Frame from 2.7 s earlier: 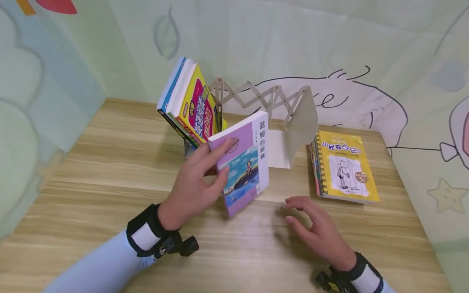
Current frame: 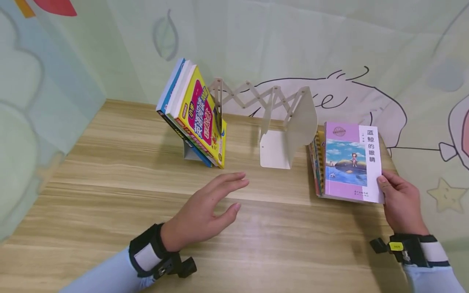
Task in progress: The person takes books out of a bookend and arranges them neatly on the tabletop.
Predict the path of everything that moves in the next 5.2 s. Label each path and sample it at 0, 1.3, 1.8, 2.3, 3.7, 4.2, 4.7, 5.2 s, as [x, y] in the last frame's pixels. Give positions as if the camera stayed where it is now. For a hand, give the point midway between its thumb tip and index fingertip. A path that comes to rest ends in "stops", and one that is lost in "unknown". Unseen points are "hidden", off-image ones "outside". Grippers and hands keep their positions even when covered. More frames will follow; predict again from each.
yellow English reading workbook: [202, 115] [202, 115] [202, 115] [202, 115] [202, 115] [202, 123] [199, 140] [218, 173]
left hand: [236, 193] [233, 190] [231, 189] [231, 190] [180, 124] [178, 128] [170, 135] [177, 151]
right hand: [366, 171] [336, 179] [292, 190] [260, 202] [263, 210] [265, 211] [268, 209] [271, 201]

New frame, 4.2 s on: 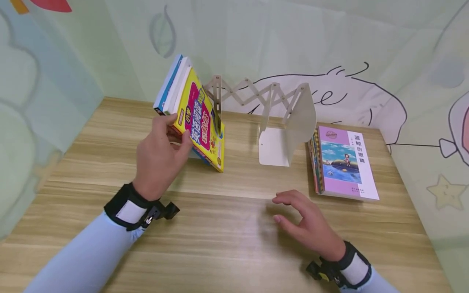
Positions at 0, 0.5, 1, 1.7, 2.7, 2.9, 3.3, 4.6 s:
yellow English reading workbook: [200, 120] [197, 138] [216, 171] [242, 202] [251, 210] stops
left hand: [175, 126] [168, 133] [174, 149] [205, 163] [211, 171] [212, 172] [213, 173] [217, 174]
right hand: [264, 209] [267, 207] [270, 199] [262, 201] [267, 210] [266, 210] [267, 213] [264, 195]

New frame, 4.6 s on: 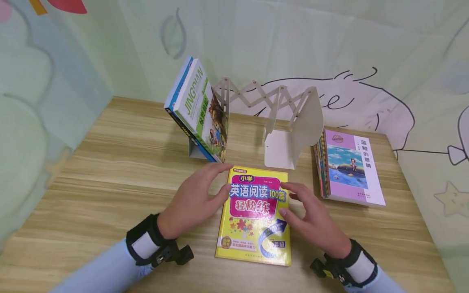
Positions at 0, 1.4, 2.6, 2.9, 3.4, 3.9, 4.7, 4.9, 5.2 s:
white and green book with lion cover: [203, 112] [206, 115] [203, 122] [201, 128] [206, 139] [235, 166] [255, 194] [259, 193] [261, 201]
left hand: [224, 175] [184, 124] [183, 129] [177, 124] [176, 137] [192, 165] [210, 163] [212, 159] [209, 157]
right hand: [270, 196] [275, 200] [276, 201] [276, 202] [276, 203] [273, 197] [275, 206] [278, 208] [281, 214]

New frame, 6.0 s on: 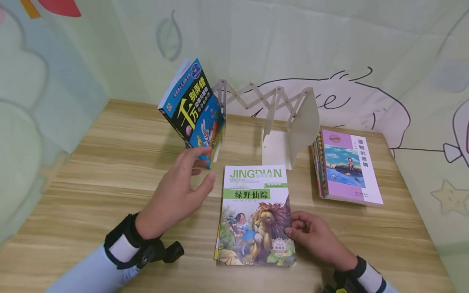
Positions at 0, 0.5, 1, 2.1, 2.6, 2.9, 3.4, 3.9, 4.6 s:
blue book with cartoon rabbit: [195, 112] [195, 112] [195, 112] [195, 112] [196, 113] [195, 118] [191, 126] [195, 132] [247, 194]
left hand: [205, 162] [208, 164] [212, 165] [169, 127] [172, 121] [169, 118] [161, 128] [149, 141] [201, 169]
right hand: [276, 225] [278, 227] [281, 191] [271, 186] [273, 191] [274, 193] stops

